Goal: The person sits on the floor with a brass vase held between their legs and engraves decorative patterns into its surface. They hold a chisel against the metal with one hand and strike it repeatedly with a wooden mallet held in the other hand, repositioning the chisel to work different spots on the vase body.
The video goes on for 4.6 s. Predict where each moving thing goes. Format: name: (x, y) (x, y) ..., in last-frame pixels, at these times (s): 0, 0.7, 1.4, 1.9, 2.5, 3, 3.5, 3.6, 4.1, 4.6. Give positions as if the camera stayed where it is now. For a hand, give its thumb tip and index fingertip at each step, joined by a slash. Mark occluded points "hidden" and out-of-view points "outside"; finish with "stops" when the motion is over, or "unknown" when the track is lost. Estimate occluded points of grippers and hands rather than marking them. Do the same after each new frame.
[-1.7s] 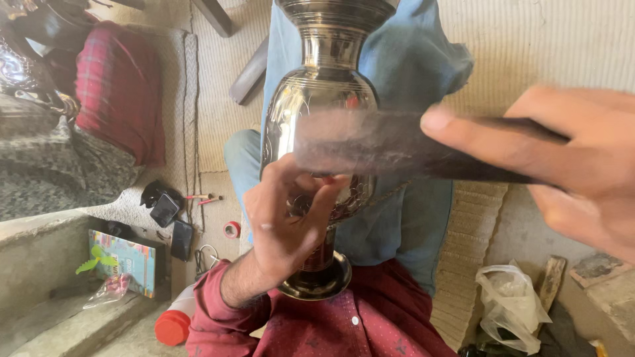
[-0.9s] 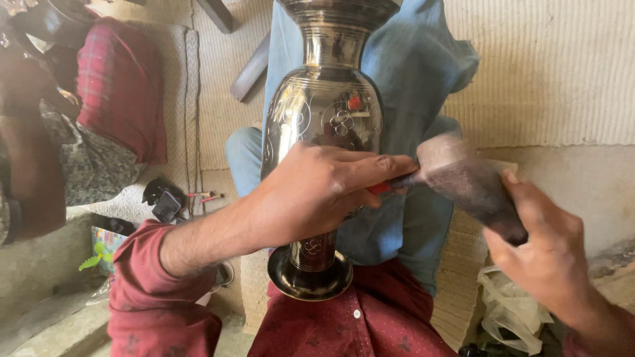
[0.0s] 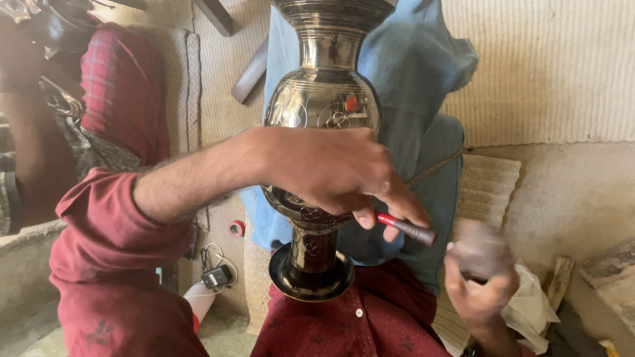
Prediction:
red-banded metal chisel: (399, 224) (352, 171) (334, 170) (340, 168) (392, 181) (405, 208) (403, 211) (401, 200) (363, 167) (348, 163)
dark wooden mallet: (480, 253) (550, 105) (429, 121) (454, 115) (492, 172) (497, 216) (553, 248) (501, 213) (578, 179) (569, 84)
left hand: (377, 227)/(427, 238) (353, 180)/(361, 140) (343, 179)/(323, 148) (347, 175)/(340, 142) (376, 199)/(415, 157) (375, 222)/(442, 201) (372, 219)/(436, 208) (382, 205)/(439, 190) (347, 180)/(371, 139) (339, 178)/(351, 137)
right hand: (452, 251)/(498, 249) (514, 193)/(512, 121) (543, 162)/(502, 97) (552, 174)/(520, 92) (503, 217)/(520, 175) (472, 237)/(522, 215) (470, 230)/(548, 224) (476, 234)/(533, 203) (523, 179)/(546, 161) (520, 155)/(525, 127)

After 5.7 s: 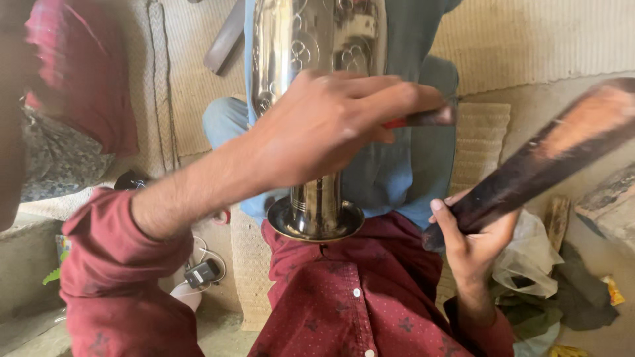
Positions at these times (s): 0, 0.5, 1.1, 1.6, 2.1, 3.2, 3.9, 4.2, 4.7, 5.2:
red-banded metal chisel: (415, 120) (423, 135) (425, 124) (425, 146) (428, 147) (388, 84) (428, 115) (430, 109) (394, 103) (425, 129)
dark wooden mallet: (536, 161) (527, 229) (537, 164) (544, 228) (543, 214) (571, 137) (614, 228) (633, 163) outside (615, 128)
left hand: (396, 137)/(437, 103) (400, 156)/(466, 132) (399, 134)/(455, 102) (392, 144)/(462, 137) (397, 151)/(463, 134) (379, 111)/(394, 44) (388, 119)/(463, 90) (391, 118)/(444, 81) (357, 117)/(372, 88) (356, 128)/(411, 110)
right hand: (439, 203)/(496, 175) (469, 210)/(567, 216) (470, 190)/(569, 174) (501, 202)/(632, 226) (483, 199)/(606, 207) (459, 210)/(534, 168) (577, 202)/(617, 210) (572, 182)/(593, 181) (627, 161)/outside (584, 192)/(599, 194)

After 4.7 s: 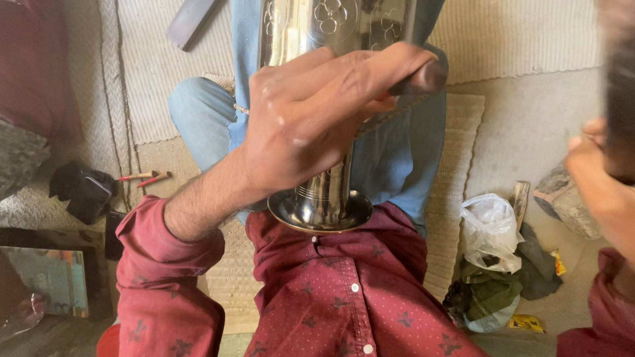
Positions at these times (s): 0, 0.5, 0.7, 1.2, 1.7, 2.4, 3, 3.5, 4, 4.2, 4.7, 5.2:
red-banded metal chisel: (413, 83) (444, 112) (450, 127) (369, 81) (345, 87) (378, 83) (417, 131) (413, 117) (407, 137) (409, 130) (418, 118) (409, 134)
dark wooden mallet: (619, 94) (578, 120) (570, 132) (537, 90) (477, 62) (531, 64) (557, 148) (461, 144) (525, 179) (494, 161) (469, 144) (529, 161)
left hand: (364, 99)/(400, 63) (364, 111)/(437, 91) (357, 126)/(448, 99) (359, 91)/(360, 53) (340, 98)/(336, 73) (361, 102)/(396, 53) (374, 125)/(442, 109) (383, 135)/(453, 104) (379, 148)/(450, 139) (375, 149)/(445, 122) (387, 136)/(468, 109) (377, 147)/(443, 135)
right hand: (581, 150)/(592, 155) (550, 177)/(563, 178) (548, 168)/(594, 152) (547, 164)/(580, 129) (556, 127)/(563, 81) (524, 131)/(586, 49) (468, 163)/(538, 142) (440, 173)/(494, 149) (444, 172)/(528, 169) (449, 169)/(510, 161) (435, 174)/(491, 142) (448, 169)/(511, 152)

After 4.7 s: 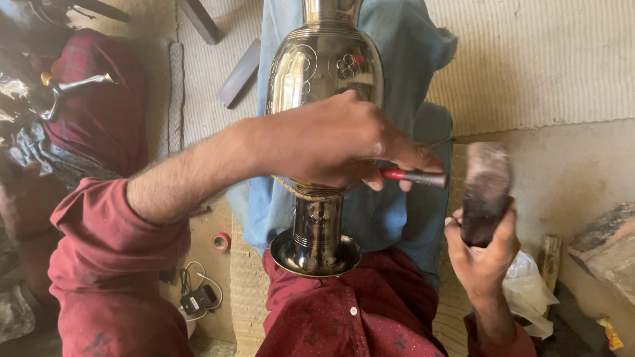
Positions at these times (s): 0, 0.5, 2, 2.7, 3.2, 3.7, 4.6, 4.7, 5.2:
red-banded metal chisel: (407, 176) (403, 188) (303, 161) (346, 155) (369, 162) (385, 140) (397, 212) (394, 216) (397, 211)
dark wooden mallet: (486, 193) (546, 216) (440, 126) (439, 121) (518, 111) (512, 257) (503, 282) (443, 249) (466, 251)
left hand: (381, 190)/(450, 171) (375, 198)/(435, 190) (335, 166)/(293, 145) (341, 168)/(336, 143) (355, 179)/(360, 154) (374, 161)/(404, 125) (374, 217)/(426, 223) (376, 222)/(428, 231) (372, 217)/(426, 220)
right hand: (453, 221)/(507, 194) (462, 218)/(525, 206) (559, 165)/(501, 115) (553, 160)/(508, 94) (535, 177)/(553, 107) (395, 220)/(491, 200) (431, 248)/(496, 262) (418, 251)/(459, 256) (424, 237)/(466, 239)

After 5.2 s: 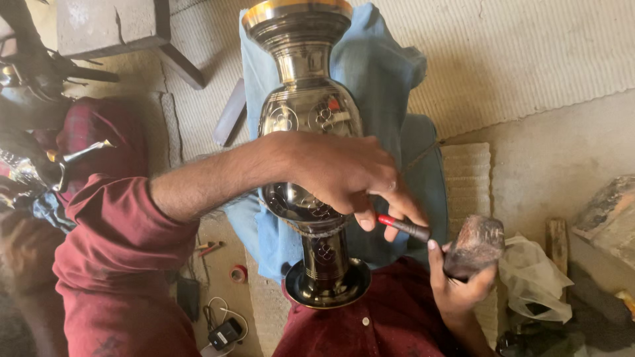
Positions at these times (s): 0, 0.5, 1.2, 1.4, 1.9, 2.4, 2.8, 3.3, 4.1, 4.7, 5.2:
red-banded metal chisel: (399, 225) (396, 235) (370, 173) (341, 179) (316, 187) (381, 176) (390, 188) (398, 229) (399, 216) (362, 162) (332, 168)
dark wooden mallet: (474, 248) (513, 285) (452, 160) (487, 109) (406, 140) (494, 157) (568, 212) (463, 243) (479, 229) (461, 136) (435, 116)
left hand: (376, 235)/(427, 229) (369, 241)/(423, 240) (349, 193)/(373, 153) (340, 190)/(338, 152) (333, 198)/(305, 178) (373, 195)/(401, 147) (370, 207)/(413, 167) (374, 234)/(427, 234) (377, 225)/(437, 219) (355, 179)/(365, 130) (344, 182)/(323, 142)
right hand: (432, 240)/(472, 236) (449, 247)/(477, 247) (490, 204)/(495, 154) (502, 179)/(542, 89) (533, 163)/(446, 121) (497, 193)/(534, 146) (498, 223)/(606, 198) (454, 244)/(476, 236) (471, 237)/(513, 240) (514, 185)/(497, 122) (523, 135)/(451, 78)

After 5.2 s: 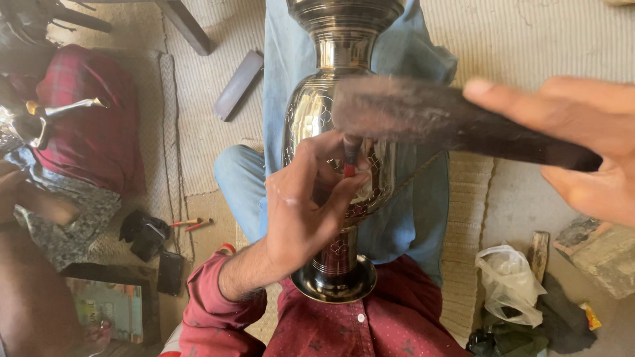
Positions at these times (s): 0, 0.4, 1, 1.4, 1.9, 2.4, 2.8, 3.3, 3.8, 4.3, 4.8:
red-banded metal chisel: (350, 162) (378, 163) (413, 201) (414, 217) (409, 163) (410, 183) (370, 153) (340, 164) (387, 161) (413, 180) (415, 198)
dark wooden mallet: (456, 121) (589, 85) (553, 217) (560, 255) (502, 221) (533, 189) (489, 117) (490, 51) (542, 109) (514, 186) (597, 256)
left hand: (359, 177)/(345, 134) (375, 180)/(390, 133) (395, 217)/(451, 192) (389, 229)/(451, 212) (391, 185)/(429, 146) (387, 195)/(441, 160) (372, 163)/(379, 116) (354, 170)/(331, 140) (382, 174)/(396, 131) (393, 202)/(439, 159) (398, 218)/(449, 191)
right hand: (538, 152)/(483, 86) (546, 180)/(534, 110) (477, 238)/(552, 205) (480, 245)/(527, 239) (477, 233)/(526, 219) (505, 225)/(563, 182) (538, 175)/(528, 98) (581, 130)/(522, 43) (583, 181)/(576, 97) (518, 228)/(552, 183) (524, 244)/(611, 227)

